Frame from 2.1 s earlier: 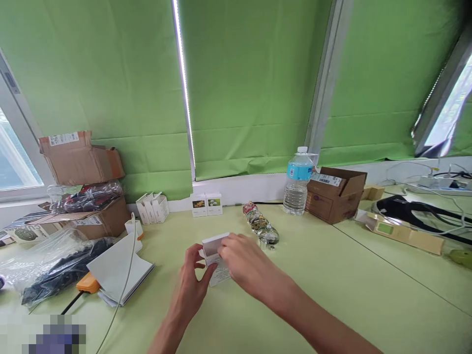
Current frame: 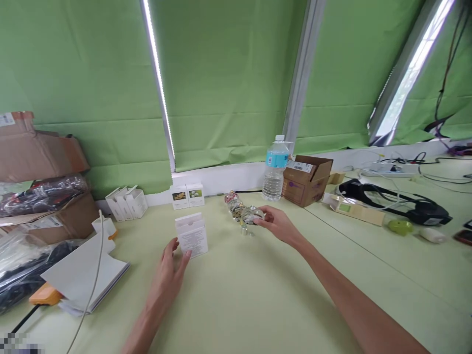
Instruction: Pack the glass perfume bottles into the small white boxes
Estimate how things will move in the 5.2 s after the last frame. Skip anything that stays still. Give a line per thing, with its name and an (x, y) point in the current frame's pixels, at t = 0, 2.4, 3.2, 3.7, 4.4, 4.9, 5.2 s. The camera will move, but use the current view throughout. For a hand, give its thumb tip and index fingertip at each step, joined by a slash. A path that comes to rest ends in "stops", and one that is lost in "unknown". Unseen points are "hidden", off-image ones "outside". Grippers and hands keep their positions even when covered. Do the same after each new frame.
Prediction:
round glass perfume bottle: (253, 215) hidden hidden (209, 267) (209, 267) (213, 269) (215, 271)
small silver spray nozzle: (251, 234) (251, 234) (251, 234) (251, 234) (252, 233) (237, 228) (220, 246)
left hand: (188, 251)/(181, 240) (189, 260)/(184, 267) (187, 256)/(195, 266) (214, 269)/(213, 268) (212, 267)/(209, 276) (214, 269)/(211, 279) (216, 271)/(216, 278)

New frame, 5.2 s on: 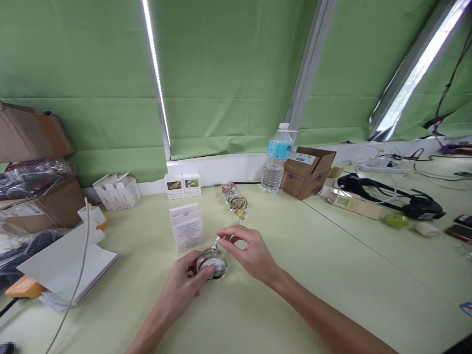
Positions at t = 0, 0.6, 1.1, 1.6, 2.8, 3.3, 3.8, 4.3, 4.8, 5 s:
small silver spray nozzle: (218, 239) (215, 247) stops
left hand: (213, 265)/(212, 271) (214, 267)/(213, 271) (215, 267)/(213, 271) (215, 268)/(214, 269) (213, 267)/(213, 269) (214, 268)/(212, 271) (214, 268)/(211, 272) (213, 265)/(212, 268) (214, 265)/(212, 260) (214, 266)/(212, 261)
right hand: (222, 240)/(217, 238) (219, 249)/(213, 245) (220, 246)/(211, 249) (221, 248)/(211, 246) (221, 248)/(211, 245) (219, 247)/(211, 254) (218, 246)/(218, 261) (225, 239)/(218, 227) (248, 220)/(243, 212) (244, 225)/(237, 215)

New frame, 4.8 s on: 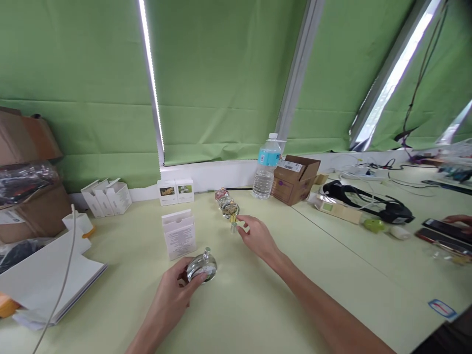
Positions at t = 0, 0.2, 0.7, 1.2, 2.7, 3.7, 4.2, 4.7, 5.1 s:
small white perfume box: (178, 234) (178, 234) (178, 234) (178, 234) (178, 234) (178, 234) (178, 234) (182, 240) (193, 252)
round glass perfume bottle: (201, 267) (201, 268) (201, 268) (198, 271) (201, 273) (202, 267) (206, 269) (210, 247) (208, 250)
silver perfume cap: (233, 229) (233, 228) (224, 233) (203, 256) (202, 261) (202, 253) (207, 256) (227, 238) (236, 250)
left hand: (206, 272)/(203, 268) (206, 273)/(203, 269) (204, 274)/(202, 265) (204, 277)/(204, 267) (204, 280)/(205, 246) (197, 277)/(197, 258) (171, 248)/(160, 228) (173, 247)/(174, 239) (182, 262)/(191, 246)
right hand: (240, 226)/(235, 218) (235, 231)/(229, 221) (225, 233)/(223, 226) (208, 260)/(200, 248) (212, 263)/(199, 262) (205, 273)/(202, 251) (205, 273)/(211, 268) (214, 254)/(216, 247) (220, 259)/(218, 239)

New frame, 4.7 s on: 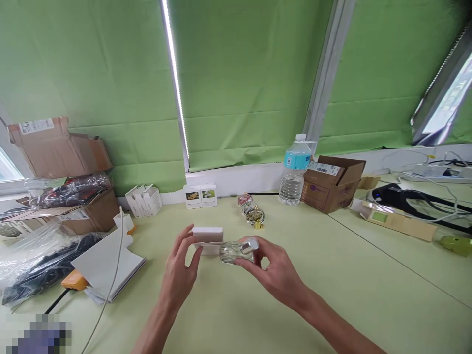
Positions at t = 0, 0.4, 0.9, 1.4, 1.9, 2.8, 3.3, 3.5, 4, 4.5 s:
small white perfume box: (207, 243) (218, 256) (223, 263) (225, 265) (225, 265) (221, 258) stops
round glass perfume bottle: (235, 253) (233, 255) (229, 266) (226, 270) (224, 267) hidden hidden hidden hidden hidden
silver perfume cap: (251, 245) (261, 258) (244, 267) (238, 276) (233, 271) (221, 256) stops
left hand: (200, 249)/(201, 242) (208, 264)/(216, 250) (212, 273)/(221, 255) (210, 276)/(222, 255) (211, 274)/(221, 256) (213, 268)/(211, 248) (213, 267)/(211, 255) (214, 268)/(218, 259) stops
right hand: (239, 260)/(241, 253) (245, 265)/(243, 245) (237, 276)/(229, 257) (235, 283)/(226, 265) (234, 280)/(225, 267) (242, 273)/(228, 255) (241, 275)/(228, 258) (242, 274)/(229, 258) (242, 279)/(231, 249) (250, 270)/(237, 259)

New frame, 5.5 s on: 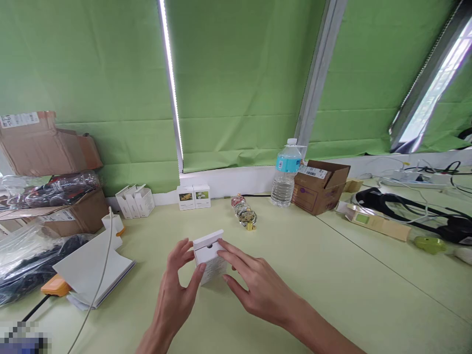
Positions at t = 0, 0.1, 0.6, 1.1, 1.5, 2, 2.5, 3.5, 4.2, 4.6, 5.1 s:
small white perfume box: (210, 259) (210, 257) (212, 261) (212, 262) (214, 263) (214, 262) (212, 263) (211, 261) (208, 262) (206, 269) (209, 268)
left hand: (199, 264)/(189, 241) (205, 269)/(187, 237) (198, 261)/(200, 249) (198, 259)/(200, 250) (201, 261)/(203, 252) (202, 263)/(206, 255) (201, 265)/(206, 257) (200, 263)/(205, 254) (197, 261)/(204, 257) (202, 279)/(193, 242) (207, 272)/(204, 258)
right hand: (230, 278)/(217, 253) (230, 279)/(217, 253) (229, 281)/(216, 250) (229, 283)/(215, 253) (229, 285)/(215, 273) (235, 267)/(223, 252) (233, 265)/(221, 242) (232, 266)/(219, 250) (228, 275)/(219, 243) (214, 308)/(207, 261) (221, 278)/(221, 265)

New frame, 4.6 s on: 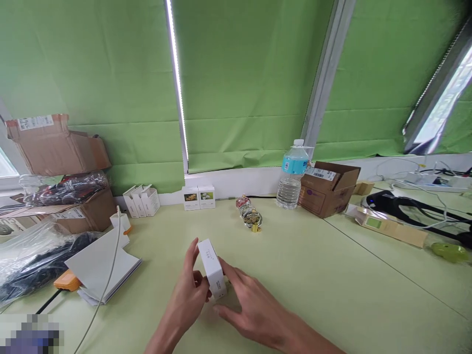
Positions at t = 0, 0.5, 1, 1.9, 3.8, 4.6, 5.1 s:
small white perfume box: (212, 269) (216, 267) (208, 248) (189, 200) stops
small white perfume box: (151, 201) (151, 201) (151, 201) (151, 201) (168, 204) (214, 248) (210, 248)
left hand: (208, 279)/(199, 242) (212, 272)/(209, 259) (199, 258)/(195, 264) (203, 280)/(207, 273) (202, 286)/(208, 279) (200, 263)/(194, 251) (201, 263)/(203, 254)
right hand: (220, 309)/(213, 261) (226, 279)/(226, 266) (217, 255)/(219, 245) (192, 214)/(196, 210) (157, 217)/(157, 218) (204, 247)/(200, 252) (207, 247)/(209, 257)

